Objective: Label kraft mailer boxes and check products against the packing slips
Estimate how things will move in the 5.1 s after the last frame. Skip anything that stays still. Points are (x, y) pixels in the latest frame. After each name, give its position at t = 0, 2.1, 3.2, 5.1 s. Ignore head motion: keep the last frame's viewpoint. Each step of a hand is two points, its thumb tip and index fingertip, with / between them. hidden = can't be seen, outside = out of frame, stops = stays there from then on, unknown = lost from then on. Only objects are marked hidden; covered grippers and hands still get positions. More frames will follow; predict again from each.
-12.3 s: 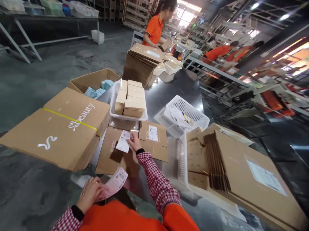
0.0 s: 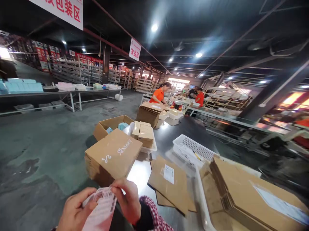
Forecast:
strip of shipping labels: (100, 209) (95, 156) (95, 153) (105, 161)
flat kraft beauty mailer: hidden (168, 176) (137, 148) hidden
left hand: (100, 198)/(100, 201) (97, 146)/(103, 148) (95, 150)/(99, 146) (96, 156)/(101, 158)
right hand: (113, 190)/(109, 190) (185, 181)/(189, 183) (98, 150)/(99, 150) unknown

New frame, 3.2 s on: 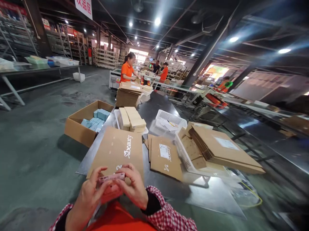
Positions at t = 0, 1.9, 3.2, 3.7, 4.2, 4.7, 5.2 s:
strip of shipping labels: (111, 186) (115, 176) (106, 188) (104, 194) (104, 193) (112, 182) (111, 175)
flat kraft beauty mailer: (118, 153) hidden (164, 157) (164, 157) (164, 157) hidden hidden
flat kraft beauty mailer: hidden (120, 151) (120, 151) (120, 151) (122, 157) (166, 161) (164, 162)
white shipping label: hidden hidden (128, 140) (120, 145) (126, 146) (171, 159) (167, 157)
left hand: (109, 180)/(107, 169) (103, 178)/(107, 174) (97, 185)/(101, 182) (101, 183)/(105, 184) (97, 184)/(99, 186) (106, 169)/(110, 167) (107, 172)/(107, 158)

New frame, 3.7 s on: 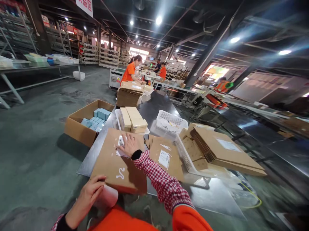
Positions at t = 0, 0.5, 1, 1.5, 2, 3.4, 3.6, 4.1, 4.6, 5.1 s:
strip of shipping labels: (106, 196) (105, 194) (116, 186) (114, 178) (113, 185) (109, 189) (111, 184) (116, 181) (111, 189) (107, 197)
flat kraft beauty mailer: (121, 161) (123, 158) (168, 163) (168, 164) (168, 164) (168, 164) hidden hidden hidden hidden
flat kraft beauty mailer: hidden hidden (123, 154) (123, 154) (123, 154) (145, 163) (166, 164) stops
white shipping label: (122, 146) (128, 146) (174, 161) (170, 159) (170, 159) (170, 159) hidden hidden hidden hidden
white shipping label: hidden hidden hidden hidden (113, 184) (145, 152) (167, 155) (166, 158) stops
white shipping label: hidden hidden hidden hidden hidden hidden hidden hidden (111, 187) (124, 148)
left hand: (103, 185)/(107, 185) (99, 186)/(100, 187) (109, 172)/(112, 169) (110, 175)/(109, 159) (108, 172)/(107, 167) (102, 176)/(107, 170) (104, 167)/(107, 164) (111, 180)/(110, 164) (106, 171)/(104, 164) (107, 185)/(108, 186)
right hand: (117, 146)/(121, 135) (143, 156)/(145, 158) (170, 160)/(170, 156) (117, 176)/(117, 157) (124, 160)/(123, 163) (163, 163)/(162, 162) (170, 160)/(172, 157) (117, 177)/(117, 175) (119, 163)/(118, 166) (124, 147)/(127, 138)

